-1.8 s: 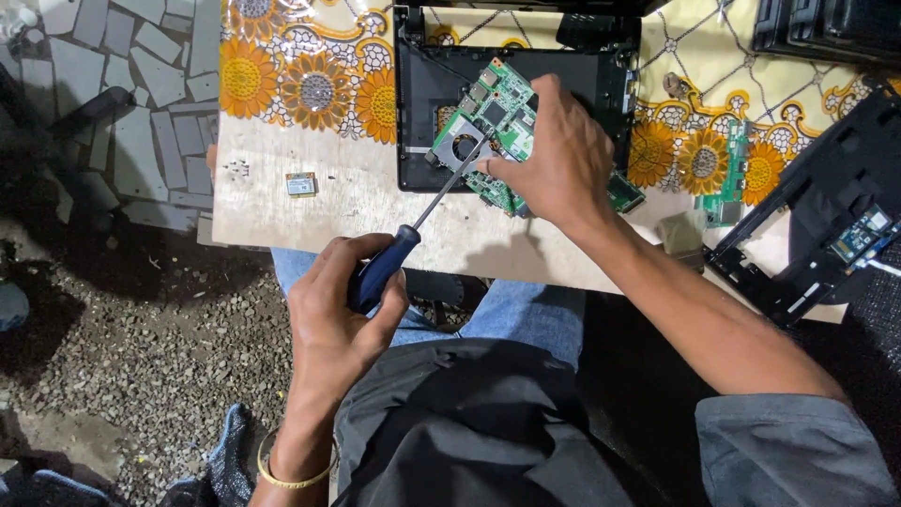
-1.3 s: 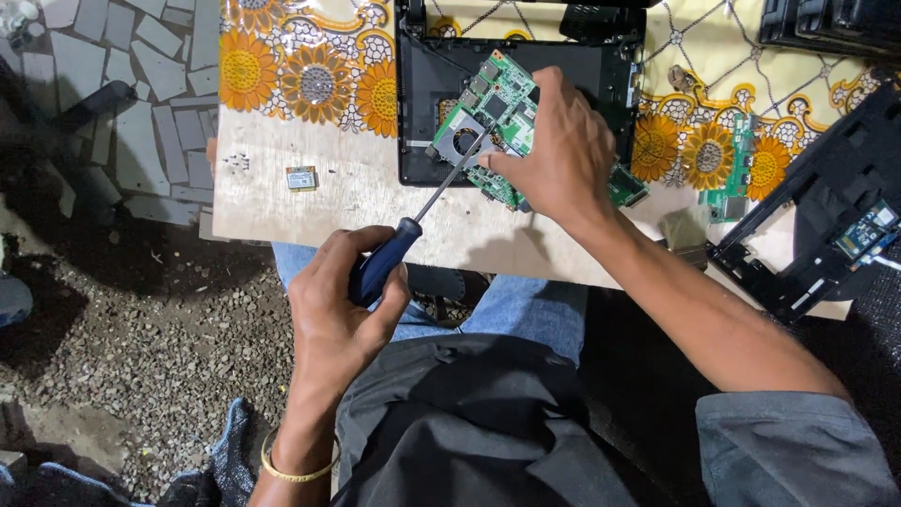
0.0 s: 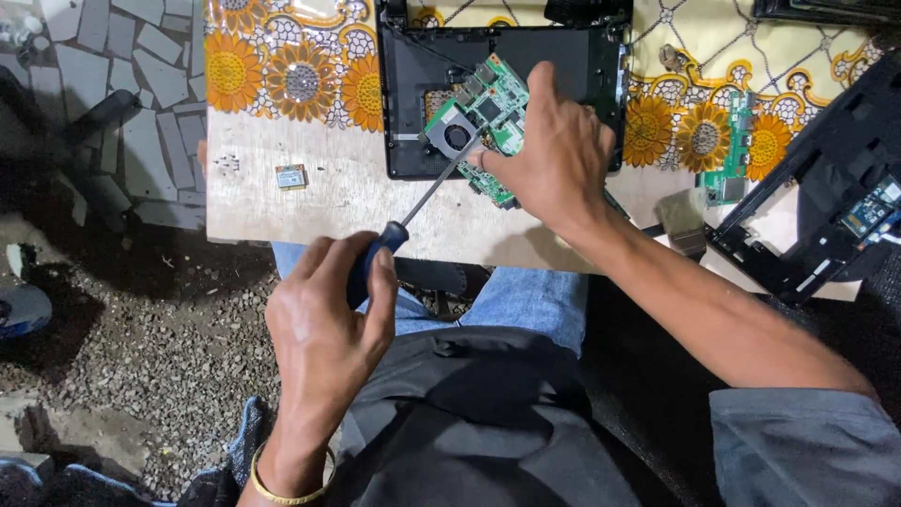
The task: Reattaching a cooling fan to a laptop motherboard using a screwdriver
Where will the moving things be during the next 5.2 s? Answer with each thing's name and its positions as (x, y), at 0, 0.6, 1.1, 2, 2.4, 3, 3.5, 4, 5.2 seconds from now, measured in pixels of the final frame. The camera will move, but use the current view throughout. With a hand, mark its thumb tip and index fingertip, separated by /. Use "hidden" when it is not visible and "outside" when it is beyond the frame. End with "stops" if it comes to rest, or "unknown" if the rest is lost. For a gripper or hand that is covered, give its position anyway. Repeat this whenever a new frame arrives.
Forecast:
blue-handled screwdriver: (401, 227) (410, 242) (410, 236) (413, 245) (412, 267) (430, 287) (410, 284) (412, 281) (359, 264)
green laptop motherboard with cooling fan: (501, 130) (502, 137) (503, 137) (500, 139) (509, 160) (495, 200) (521, 176) (520, 178) (705, 171)
left hand: (383, 259)/(374, 237) (403, 285)/(384, 247) (395, 279)/(385, 242) (411, 289)/(397, 238) (392, 301)/(399, 276) (393, 341)/(413, 292) (386, 328)/(392, 308) (388, 323)/(394, 305) (341, 305)/(354, 293)
right hand: (477, 144)/(535, 85) (481, 150)/(525, 91) (493, 145)/(526, 102) (490, 147)/(520, 105) (496, 169)/(531, 126) (482, 207)/(510, 171) (501, 185)/(546, 143) (501, 189)/(546, 148) (687, 160)/(719, 121)

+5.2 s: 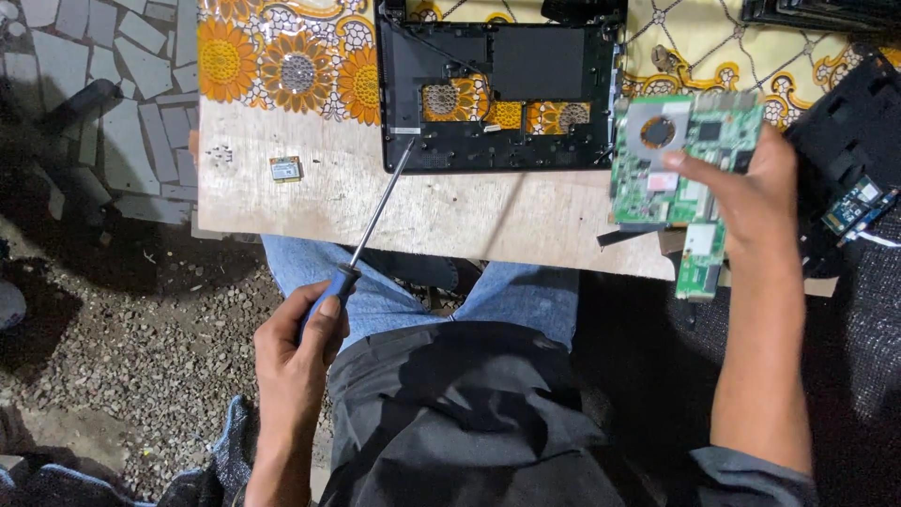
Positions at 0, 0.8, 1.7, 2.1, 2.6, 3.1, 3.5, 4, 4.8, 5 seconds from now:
blue-handled screwdriver: (352, 263) (361, 264) (329, 223) (342, 212) (348, 204) (355, 182) stops
green laptop motherboard with cooling fan: (690, 176) (566, 248) (529, 266) (520, 271) (517, 271) (515, 271) (519, 267) (518, 261) stops
left hand: (333, 305)/(346, 292) (341, 303)/(356, 292) (339, 257)/(320, 244) (364, 252)/(327, 235) (364, 245)/(335, 223) (376, 227)/(339, 201) (374, 232)/(336, 207) (371, 227)/(339, 205) (379, 229)/(346, 208) (379, 226)/(347, 209)
right hand: (673, 165)/(703, 128) (556, 252)/(571, 202) (516, 265)/(551, 216) (498, 273)/(546, 218) (496, 272)/(540, 216) (499, 272)/(541, 217) (491, 270)/(541, 212) (493, 260)/(544, 206) (507, 256)/(526, 221) (506, 256)/(523, 223)

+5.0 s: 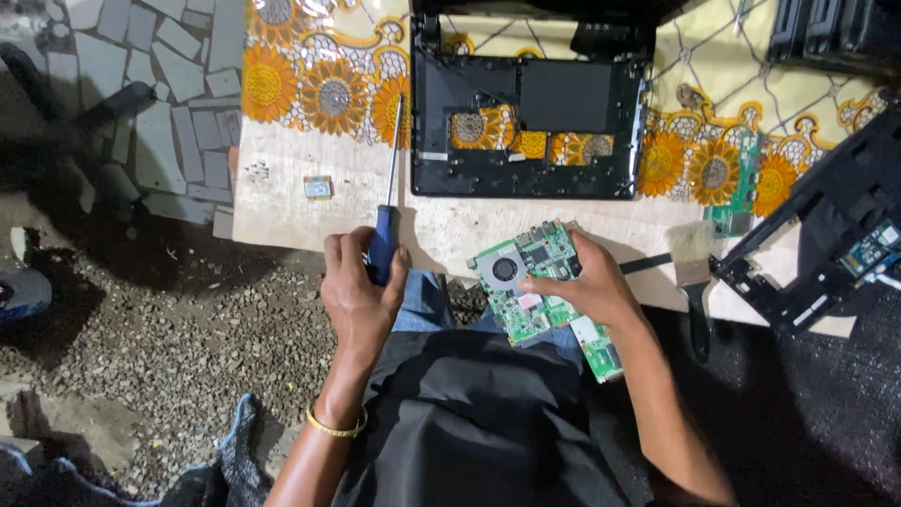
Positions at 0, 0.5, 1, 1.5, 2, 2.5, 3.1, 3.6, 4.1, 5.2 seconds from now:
green laptop motherboard with cooling fan: (541, 284) (538, 269) (534, 250) (522, 256) stops
small clear bag of screws: (690, 97) (690, 97) (690, 97) (690, 97) (690, 97) (688, 99) (734, 157) (723, 170) (723, 185) (617, 277)
left hand: (404, 250)/(375, 233) (401, 245)/(372, 228) (399, 248)/(372, 232) (398, 248)/(370, 232) (393, 250)/(365, 235) (396, 250)/(367, 239) (394, 250)/(365, 236) (394, 249)/(366, 234) (391, 247)/(364, 231) (381, 250)/(356, 229)
right hand: (525, 285)/(542, 252) (523, 279)/(549, 234) (516, 264)/(532, 200) (500, 268)/(506, 219) (613, 208)/(611, 205) (682, 101)/(687, 89) (757, 163)/(743, 140) (734, 176)/(729, 143) (732, 191)/(733, 151) (622, 277)/(607, 248)

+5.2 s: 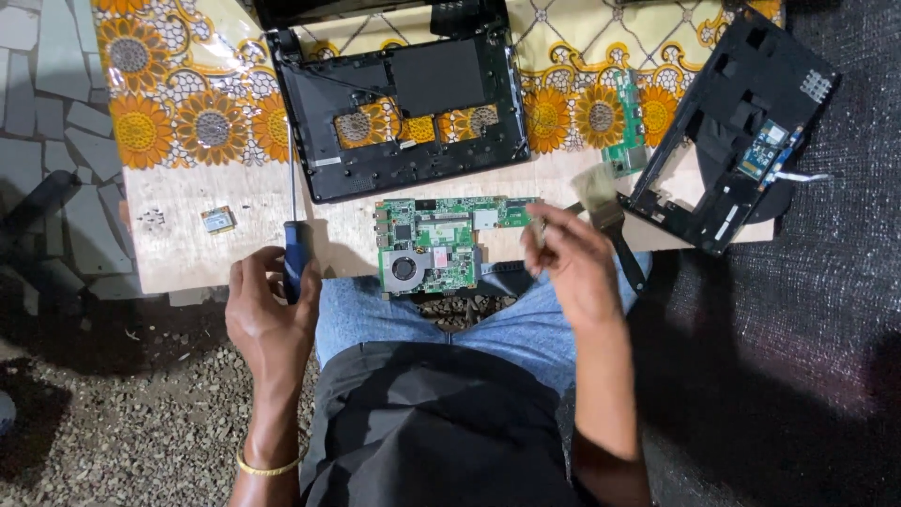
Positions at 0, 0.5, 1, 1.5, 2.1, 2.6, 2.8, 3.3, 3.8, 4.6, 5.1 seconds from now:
blue-handled screwdriver: (296, 220) (297, 214) (297, 214) (297, 214) (297, 214) (297, 214) (297, 214) (297, 214) (297, 214) (283, 224) (270, 224)
small clear bag of screws: (539, 232) (423, 289) (444, 298) (441, 293) (434, 295) (595, 157) (605, 101) (603, 104) (584, 106) stops
left hand: (309, 262)/(278, 248) (415, 298)/(416, 286) (445, 314)/(450, 302) (436, 301)/(445, 287) (424, 288)/(434, 288) (391, 279)/(397, 297) (408, 288)/(402, 296) (412, 284)/(405, 282) (425, 270)/(424, 246) (307, 254)/(278, 236) (276, 248)/(253, 224)
right hand: (548, 232)/(530, 208) (453, 304)/(435, 282) (457, 302)/(431, 288) (448, 296)/(426, 285) (441, 306)/(427, 285) (589, 153)/(591, 130) (596, 109)/(604, 85) (606, 107)/(616, 96) (428, 280)/(427, 263) (479, 245)/(472, 250) (487, 241)/(482, 241)

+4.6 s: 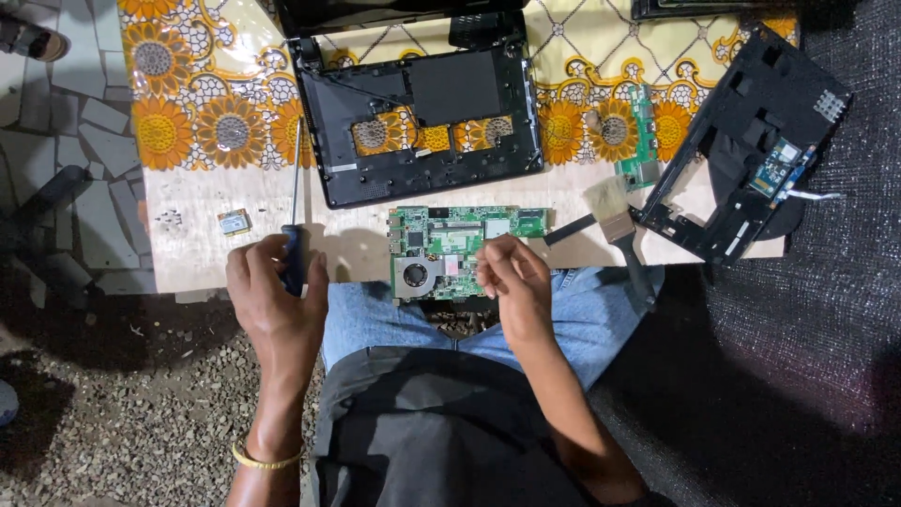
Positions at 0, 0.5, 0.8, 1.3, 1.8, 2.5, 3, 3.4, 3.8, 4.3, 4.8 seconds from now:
blue-handled screwdriver: (293, 224) (279, 224) (331, 263) (432, 313) (426, 317) (426, 314) (427, 313) (427, 316) (425, 320) (421, 308) (418, 307)
left hand: (315, 254)/(287, 236) (283, 247)/(262, 223) (319, 294)/(323, 257) (420, 346)/(435, 303) (413, 353)/(431, 309) (411, 351)/(430, 304) (413, 353)/(432, 307) (412, 352)/(431, 307) (412, 355)/(430, 313) (413, 349)/(429, 302) (409, 348)/(422, 302)
right hand: (487, 250)/(479, 255) (495, 246)/(490, 247) (490, 240)/(484, 237) (539, 204)/(536, 220) (515, 216)/(521, 240) (518, 214)/(522, 239) (519, 218)/(522, 243) (520, 216)/(523, 241) (514, 226)/(521, 245) (501, 216)/(504, 233) (513, 212)/(494, 217)

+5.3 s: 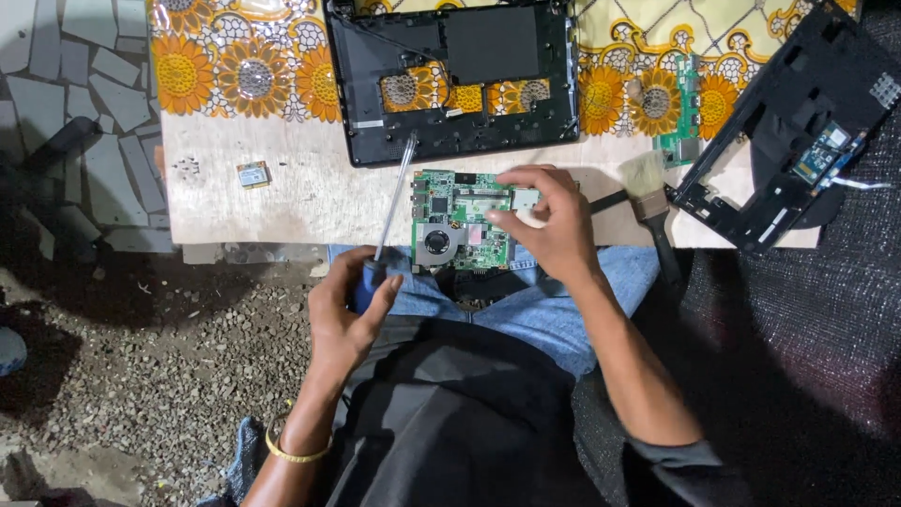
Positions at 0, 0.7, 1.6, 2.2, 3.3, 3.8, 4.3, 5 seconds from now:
blue-handled screwdriver: (377, 256) (386, 245) (383, 236) (387, 230) (430, 288) (433, 282) (433, 280) (428, 273)
green laptop motherboard with cooling fan: (473, 215) (468, 216) (474, 234) (482, 233) (523, 198) (525, 198) (524, 197) (527, 190)
left hand: (400, 279)/(382, 250) (418, 260)/(385, 240) (418, 255)/(385, 232) (423, 252)/(391, 227) (410, 347)/(418, 287) (413, 338)/(423, 279) (414, 337)/(424, 279) (413, 324)/(422, 275)
right hand: (488, 212)/(498, 178) (456, 237)/(473, 170) (461, 250)/(485, 191) (472, 248)/(498, 195) (509, 219)/(553, 161) (512, 218)/(556, 162) (511, 215)/(555, 161) (511, 207)/(557, 160)

